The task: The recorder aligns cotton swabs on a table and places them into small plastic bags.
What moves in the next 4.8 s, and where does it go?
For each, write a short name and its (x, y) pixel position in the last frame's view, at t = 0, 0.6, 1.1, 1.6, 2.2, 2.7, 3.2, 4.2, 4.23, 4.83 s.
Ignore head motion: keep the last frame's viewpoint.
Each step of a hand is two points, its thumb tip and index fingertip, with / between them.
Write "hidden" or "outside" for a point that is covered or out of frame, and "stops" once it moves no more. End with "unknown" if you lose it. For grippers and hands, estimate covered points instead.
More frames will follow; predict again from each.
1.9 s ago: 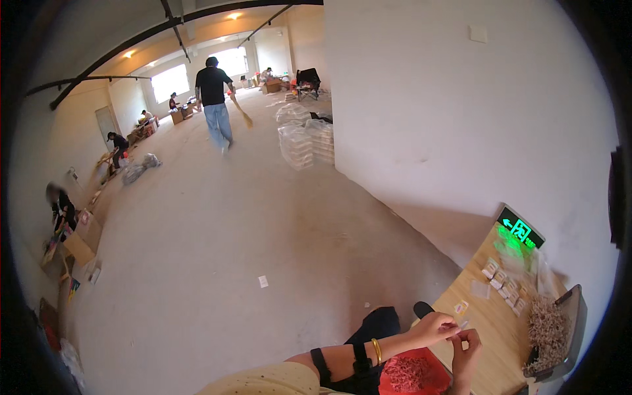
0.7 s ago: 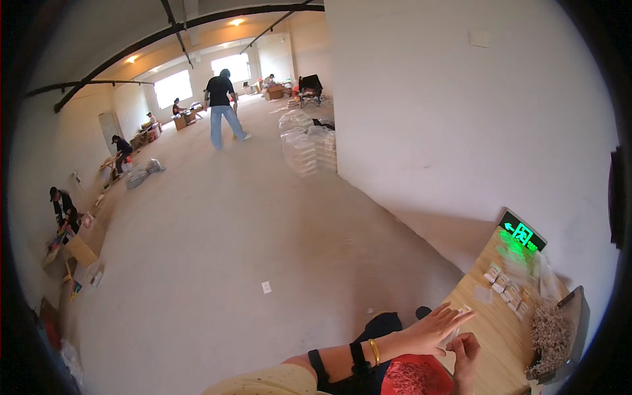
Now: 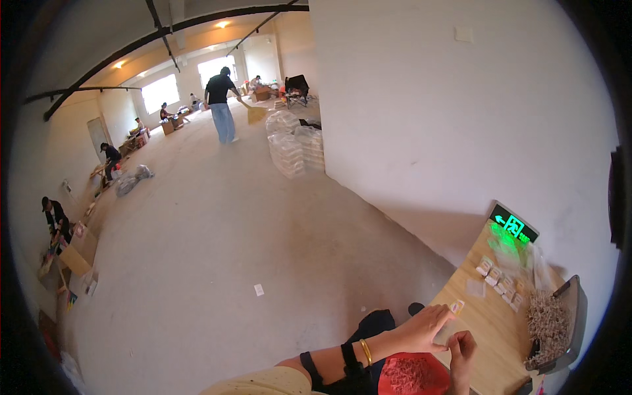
small clear plastic bag: (443, 335) (417, 321) (401, 302) (409, 305) (422, 314) (416, 308) stops
left hand: (444, 346)/(454, 317) (413, 333)/(423, 312) (395, 312)/(404, 297) (402, 316)/(415, 301) (416, 329)/(435, 308) (452, 347)/(465, 329) stops
right hand: (451, 338)/(452, 341) (431, 340)/(430, 343) (433, 351)/(430, 355) (430, 346)/(427, 350) (430, 348)/(428, 352) (468, 354)/(468, 354) (530, 340)/(544, 331) (522, 340)/(527, 332) (519, 343)/(525, 333) (482, 343)/(494, 334)

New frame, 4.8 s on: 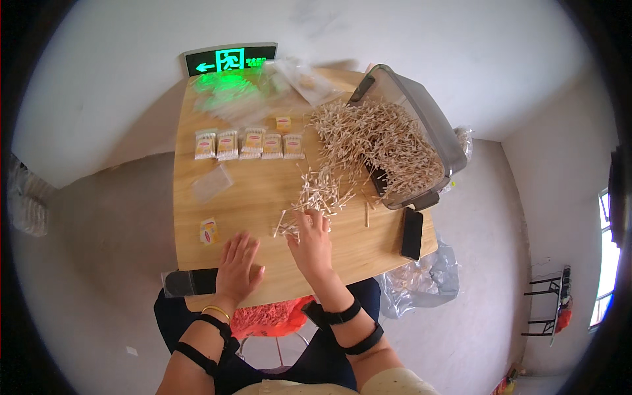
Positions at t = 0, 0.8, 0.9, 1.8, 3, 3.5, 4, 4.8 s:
bunch of cotton swabs: (311, 212) (297, 229) (299, 231) (287, 232) (273, 243) (278, 245) (280, 248) (275, 251)
left hand: (261, 270)/(256, 241) (287, 264)/(278, 228) (299, 255)/(296, 219) (276, 241)/(261, 207) (265, 266)/(264, 264) (271, 260)/(267, 232) (273, 269)/(268, 236) (279, 273)/(267, 240)
right hand: (293, 235)/(298, 215) (317, 246)/(324, 225) (309, 243)/(313, 220) (300, 246)/(303, 229) (284, 239)/(284, 231) (296, 256)/(296, 247) (310, 251)/(314, 246) (307, 244)/(309, 239)

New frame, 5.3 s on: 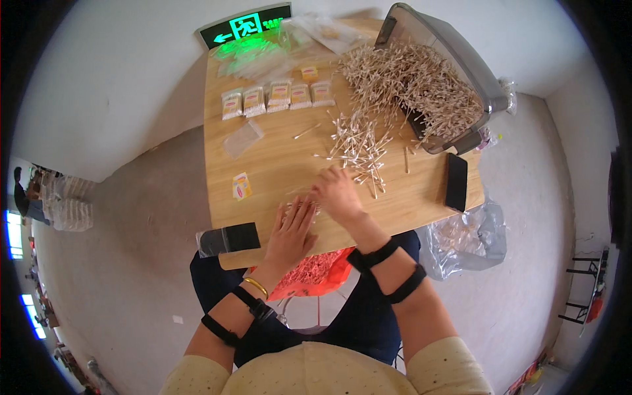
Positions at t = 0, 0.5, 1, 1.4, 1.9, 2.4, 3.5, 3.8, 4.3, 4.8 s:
single cotton swab: hidden hidden hidden hidden hidden (302, 210) (297, 274) hidden hidden hidden
left hand: (315, 237)/(311, 204) (319, 225)/(302, 187) (311, 230)/(294, 181) (316, 218)/(291, 172) (304, 236)/(287, 201) (292, 225)/(279, 210) (269, 272)/(267, 267) (276, 284)/(275, 278) (303, 247)/(286, 218) (318, 245)/(294, 210)
right hand: (315, 189)/(314, 186) (336, 192)/(336, 186) (337, 191)/(334, 185) (340, 198)/(340, 194) (314, 194)/(315, 189) (306, 206)/(307, 203) (307, 280)/(298, 281) (317, 274)/(314, 267) (317, 221)/(313, 215) (320, 216)/(319, 209)

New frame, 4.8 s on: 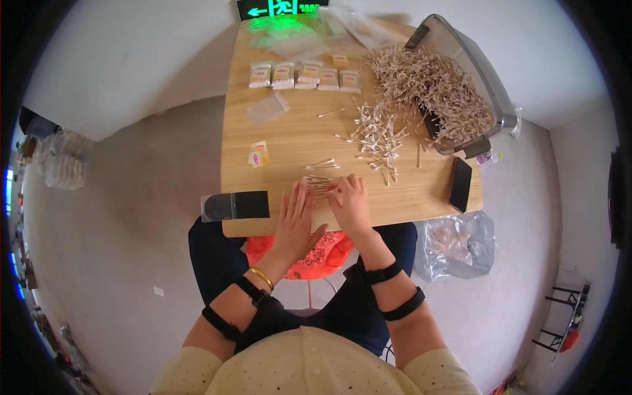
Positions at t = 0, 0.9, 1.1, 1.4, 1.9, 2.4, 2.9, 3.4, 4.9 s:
bunch of cotton swabs: (319, 183) (329, 182) (331, 178) (328, 177) (324, 179) (322, 180) stops
left hand: (325, 224)/(310, 185) (335, 215)/(324, 176) (336, 208)/(322, 167) (329, 199)/(318, 160) (325, 198)/(311, 156) (314, 173)/(299, 146) (312, 209)/(300, 164) (322, 215)/(314, 175) (296, 201)/(296, 184)
right hand: (332, 196)/(332, 189) (352, 183)/(353, 172) (344, 171)/(345, 155) (341, 167)/(341, 152) (340, 161)/(339, 147) (333, 166)/(330, 151) (356, 180)/(353, 168) (353, 184)/(350, 174) (324, 208)/(318, 192)

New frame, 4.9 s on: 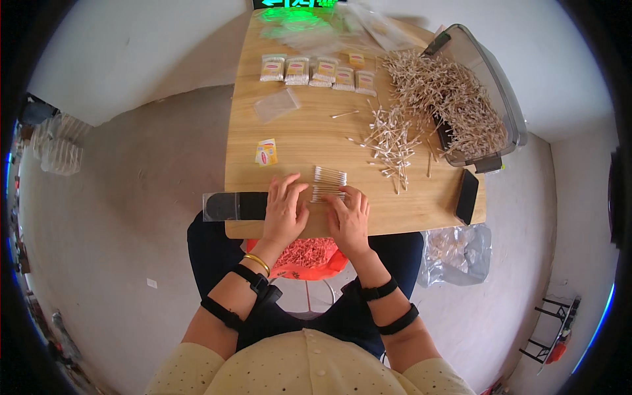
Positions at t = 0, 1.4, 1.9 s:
right hand: (331, 213)/(325, 196) (335, 194)/(329, 179) (336, 186)/(331, 174)

